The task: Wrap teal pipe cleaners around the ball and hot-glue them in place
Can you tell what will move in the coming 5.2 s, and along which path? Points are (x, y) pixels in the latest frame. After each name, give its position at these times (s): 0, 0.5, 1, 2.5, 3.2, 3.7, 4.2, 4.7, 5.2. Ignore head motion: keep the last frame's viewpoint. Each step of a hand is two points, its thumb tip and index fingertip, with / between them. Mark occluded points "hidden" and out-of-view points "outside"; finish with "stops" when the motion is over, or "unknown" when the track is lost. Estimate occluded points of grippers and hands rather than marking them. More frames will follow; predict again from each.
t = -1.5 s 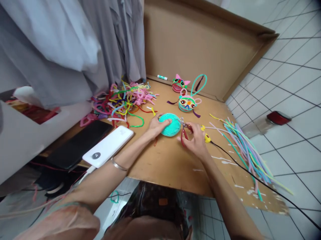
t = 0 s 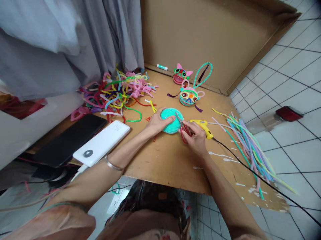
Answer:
red-handled scissors: (185, 129) (193, 125) (186, 137) stops
yellow hot glue gun: (203, 126) (203, 126) (203, 126) (203, 126) (203, 126) (203, 126) (200, 124) (208, 109) (199, 111)
right hand: (179, 129)/(179, 123) (188, 125)/(193, 119) (184, 139)/(184, 141) (179, 120)/(177, 122) (177, 120)/(176, 121) (176, 120)/(178, 125) (193, 127)/(202, 129) (203, 114)/(211, 116) (196, 118)/(205, 117)

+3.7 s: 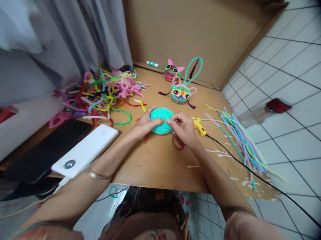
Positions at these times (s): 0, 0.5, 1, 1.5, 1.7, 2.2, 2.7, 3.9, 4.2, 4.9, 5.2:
yellow hot glue gun: (199, 125) (194, 122) (199, 106) (190, 109) stops
right hand: (167, 120)/(170, 124) (187, 124)/(196, 126) (195, 112)/(203, 113) (188, 116)/(198, 114) (189, 116)/(198, 114) (187, 116)/(196, 115) (188, 117)/(196, 115) (188, 117)/(197, 116) (189, 117)/(197, 116) stops

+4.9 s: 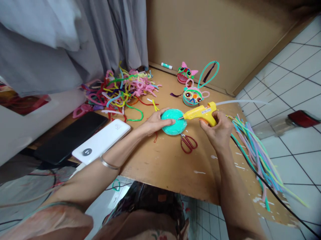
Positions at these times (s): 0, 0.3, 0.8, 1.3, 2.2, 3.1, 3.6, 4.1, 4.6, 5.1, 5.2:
yellow hot glue gun: (203, 113) (203, 113) (202, 112) (204, 112) (205, 126) stops
right hand: (202, 120)/(210, 120) (202, 120)/(210, 120) (202, 120)/(209, 119) (200, 119)/(208, 121) (196, 126)/(187, 122) (185, 130)/(175, 125) (185, 129)/(176, 125) (185, 127)/(178, 125) (184, 128)/(182, 128) (184, 130)/(176, 125) (184, 129)/(176, 126)

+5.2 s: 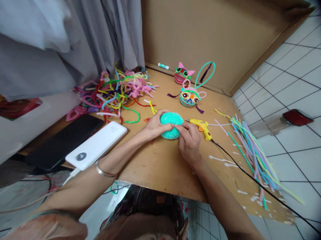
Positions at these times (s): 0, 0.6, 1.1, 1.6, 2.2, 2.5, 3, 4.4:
left hand: (173, 126)/(169, 114) (172, 124)/(169, 114) (172, 124)/(169, 114) (173, 126)/(170, 113) (172, 120)/(169, 114) (171, 122)/(168, 115) (170, 117)/(169, 115) (171, 119)/(168, 115)
right hand: (181, 131)/(173, 127) (181, 127)/(185, 132) (187, 132)/(179, 133) (175, 138)/(173, 138) (173, 138)/(171, 138) (173, 138)/(171, 140) (174, 137)/(172, 138) (176, 137)/(173, 138)

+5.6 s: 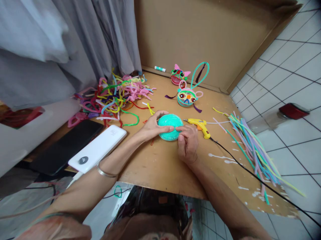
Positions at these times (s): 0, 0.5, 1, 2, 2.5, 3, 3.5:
teal pipe-cleaner ball: (170, 127) (170, 122) (170, 123) (166, 121) stops
yellow hot glue gun: (200, 125) (200, 125) (200, 125) (200, 125) (200, 125) (202, 126) (211, 116)
left hand: (175, 129)/(168, 115) (174, 131)/(168, 110) (173, 133)/(169, 111) (170, 128)/(164, 109) (171, 127)/(163, 110) stops
right hand: (181, 136)/(177, 136) (176, 129)/(184, 119) (173, 131)/(182, 119) (186, 124)/(189, 120) (203, 120)/(201, 124) (205, 131)/(201, 123) (214, 126)/(211, 116)

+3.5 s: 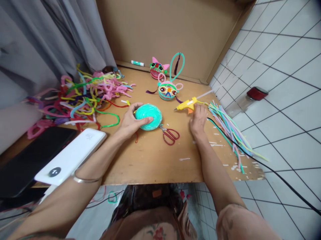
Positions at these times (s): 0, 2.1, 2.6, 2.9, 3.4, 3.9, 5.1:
yellow hot glue gun: (189, 105) (190, 113) stops
left hand: (153, 119)/(143, 106) (148, 114)/(149, 108) (153, 122)/(149, 109) (151, 124)/(149, 107) (150, 125)/(149, 108) (149, 124)/(149, 107) (151, 121)/(147, 107)
right hand: (196, 115)/(192, 105) (155, 120)/(158, 106) (155, 121)/(157, 105) (158, 119)/(161, 105) (151, 123)/(159, 106) (152, 124)/(161, 107) (157, 118)/(165, 106)

